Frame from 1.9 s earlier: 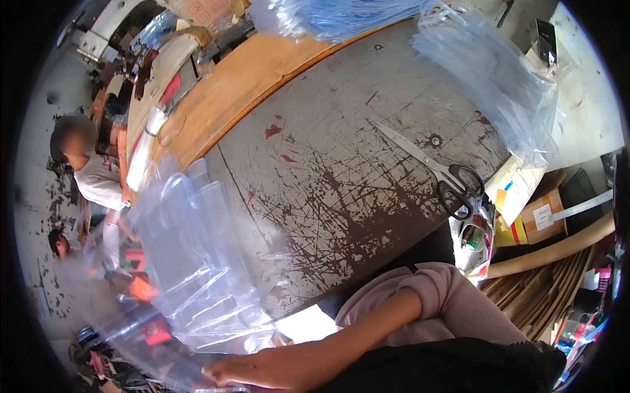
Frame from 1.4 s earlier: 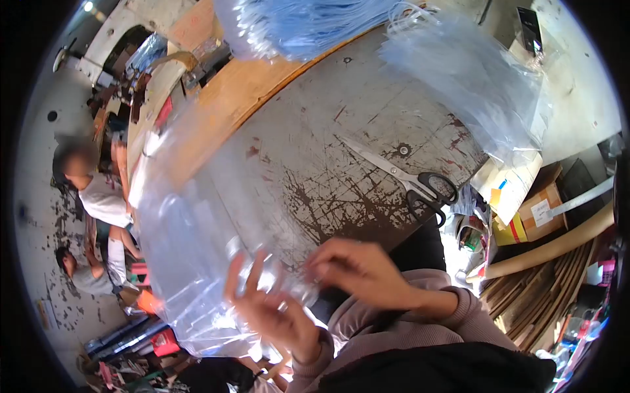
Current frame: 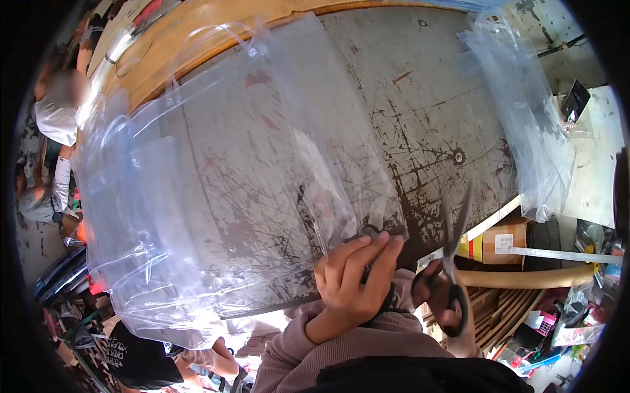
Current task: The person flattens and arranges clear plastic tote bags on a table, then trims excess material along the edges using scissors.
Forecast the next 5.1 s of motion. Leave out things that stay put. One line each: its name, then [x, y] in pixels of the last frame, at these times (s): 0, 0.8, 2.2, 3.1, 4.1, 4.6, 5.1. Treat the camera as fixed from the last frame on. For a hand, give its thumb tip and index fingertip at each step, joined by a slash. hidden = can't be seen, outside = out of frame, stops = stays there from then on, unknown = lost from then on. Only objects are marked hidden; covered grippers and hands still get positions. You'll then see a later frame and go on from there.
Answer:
clear plastic tote bag: [264, 175] [265, 172] [267, 170] [266, 167] [258, 171] [257, 176] [256, 163]
black-handled scissors: [449, 260] [420, 259] [417, 257] [418, 258] [415, 261] [412, 265] [411, 256]
left hand: [389, 247]/[391, 240] [397, 256]/[402, 248] [392, 256]/[400, 241] [387, 258]/[399, 242] [389, 262]/[398, 248] [390, 268]/[396, 252] [389, 263]/[397, 249]
right hand: [440, 315]/[426, 268] [419, 319]/[409, 277] [409, 322]/[409, 275] [410, 322]/[408, 277] [406, 325]/[404, 273] [392, 327]/[406, 276] [399, 325]/[406, 268]

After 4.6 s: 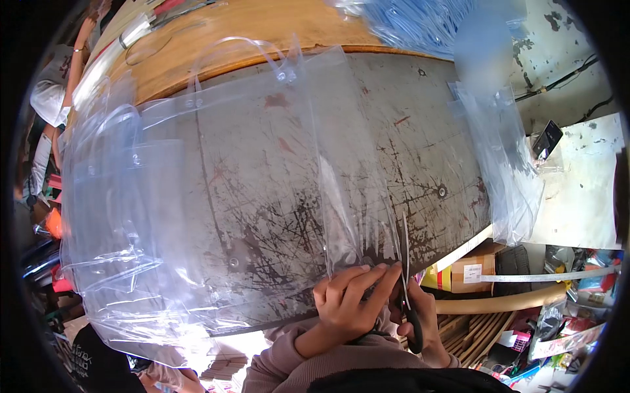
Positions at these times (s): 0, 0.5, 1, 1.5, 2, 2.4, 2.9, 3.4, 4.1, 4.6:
clear plastic tote bag: [264, 195] [263, 182] [264, 184] [267, 187] [263, 188] [256, 185] [254, 184] [255, 185] [257, 187] [261, 185]
black-handled scissors: [406, 280] [405, 275] [403, 277] [402, 274] [436, 239] [434, 201] stops
left hand: [383, 285]/[390, 270] [384, 280]/[391, 267] [386, 282]/[392, 267] [378, 285]/[390, 264] [368, 285]/[377, 263] [349, 289]/[364, 270] [352, 292]/[370, 273] [358, 291]/[372, 275] [356, 294]/[368, 286] [363, 292]/[371, 283]
right hand: [389, 337]/[393, 294] [396, 334]/[393, 287] [388, 336]/[393, 294] [386, 336]/[390, 289] [417, 283]/[448, 244] [430, 246]/[449, 220] [393, 284]/[385, 271] [391, 281]/[383, 271] [420, 218]/[428, 215] [385, 255]/[394, 223]

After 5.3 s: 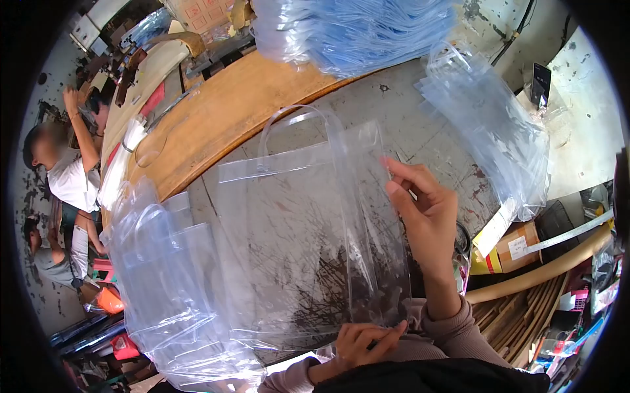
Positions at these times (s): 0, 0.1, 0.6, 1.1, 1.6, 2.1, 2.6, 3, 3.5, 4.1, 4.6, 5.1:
clear plastic tote bag: [310, 246] [311, 246] [315, 268] [132, 215] [280, 268] [281, 261] stops
black-handled scissors: [459, 241] [459, 241] [459, 241] [459, 241] [429, 222] [441, 267] [424, 314] [422, 321] [411, 310] stops
left hand: [390, 336]/[404, 327] [393, 334]/[404, 326] [396, 347]/[403, 338] [358, 391]/[359, 390] [406, 306]/[393, 287] [396, 300]/[387, 284] [390, 305]/[382, 296] [397, 304]/[382, 297] [398, 305]/[388, 296] [396, 305]/[391, 295] [390, 309]/[395, 299] [392, 310]/[398, 300]
right hand: [389, 187]/[385, 161] [388, 189]/[384, 166] [373, 191]/[371, 154] [200, 366]/outside [446, 251]/[444, 225] [452, 301]/[455, 253] [422, 345]/[421, 318] [419, 352]/[419, 325] [415, 345]/[415, 319] [423, 344]/[414, 323] [422, 344]/[416, 321] [417, 346]/[415, 320]

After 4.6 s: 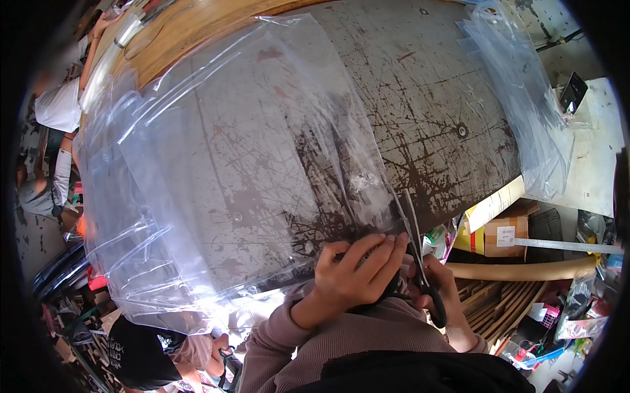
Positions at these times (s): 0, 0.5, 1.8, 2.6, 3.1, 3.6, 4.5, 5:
black-handled scissors: [417, 255] [415, 252] [429, 246] [457, 154] stops
left hand: [389, 252]/[399, 240] [391, 253]/[402, 242] [387, 243]/[391, 232] [387, 237]/[387, 234] [388, 242]/[390, 238] [386, 248]/[392, 240] [388, 249]/[393, 243] [347, 270]/[345, 288]
right hand: [420, 305]/[411, 275] [414, 307]/[410, 274] [410, 287]/[430, 250] [463, 194]/[473, 171] [415, 223]/[414, 215] [420, 190]/[420, 182] [475, 170]/[484, 163] [416, 241]/[424, 225]

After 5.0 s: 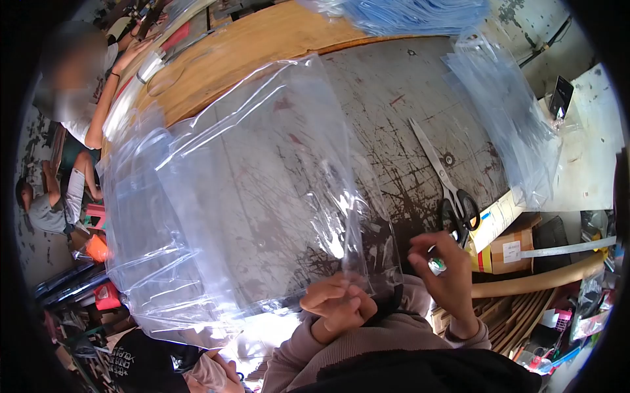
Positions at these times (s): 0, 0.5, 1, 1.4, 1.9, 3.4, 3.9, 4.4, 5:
black-handled scissors: [447, 185] [447, 185] [447, 185] [447, 185] [447, 184] [415, 261] [417, 260] [414, 254] [457, 225]
left hand: [354, 282]/[353, 296] [341, 292]/[352, 295] [329, 300]/[330, 310] [357, 285]/[372, 275] [390, 271]/[389, 263] [389, 266]/[405, 255] [387, 269]/[403, 256] [388, 270]/[403, 256] [413, 281]/[427, 267]
right hand: [412, 257]/[418, 243] [393, 283]/[397, 272] [381, 264]/[382, 237] [398, 274]/[402, 265] [449, 223]/[463, 206] [420, 314]/[414, 294] [424, 310]/[410, 284] [421, 307]/[408, 281] [438, 267]/[455, 234]

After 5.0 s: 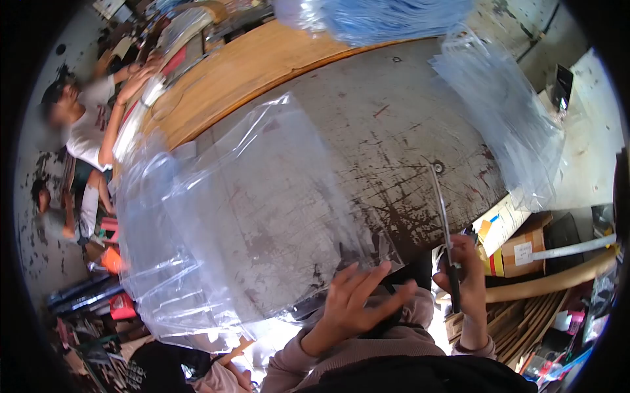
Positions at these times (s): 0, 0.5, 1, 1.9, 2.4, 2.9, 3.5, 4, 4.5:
clear plastic tote bag: [271, 221] [275, 222] [327, 219] [348, 223] [348, 217] [330, 240] [348, 262] [371, 277] [374, 265]
black-handled scissors: [447, 236] [454, 177] [470, 167] stops
left hand: [399, 293]/[411, 280] [250, 321]/[218, 310] [297, 306]/[266, 282] [268, 280]/[222, 264] [271, 291]/[269, 289] [256, 308]/[255, 309] [323, 275]/[267, 238] [356, 247]/[347, 233] [346, 212]/[334, 213]
right hand: [427, 279]/[446, 244] [464, 214]/[475, 187] [355, 321]/[359, 294] [428, 303]/[431, 299] [408, 330]/[402, 321] [413, 202]/[422, 171] [439, 233]/[439, 235] [464, 251]/[466, 249] [459, 240]/[462, 237]

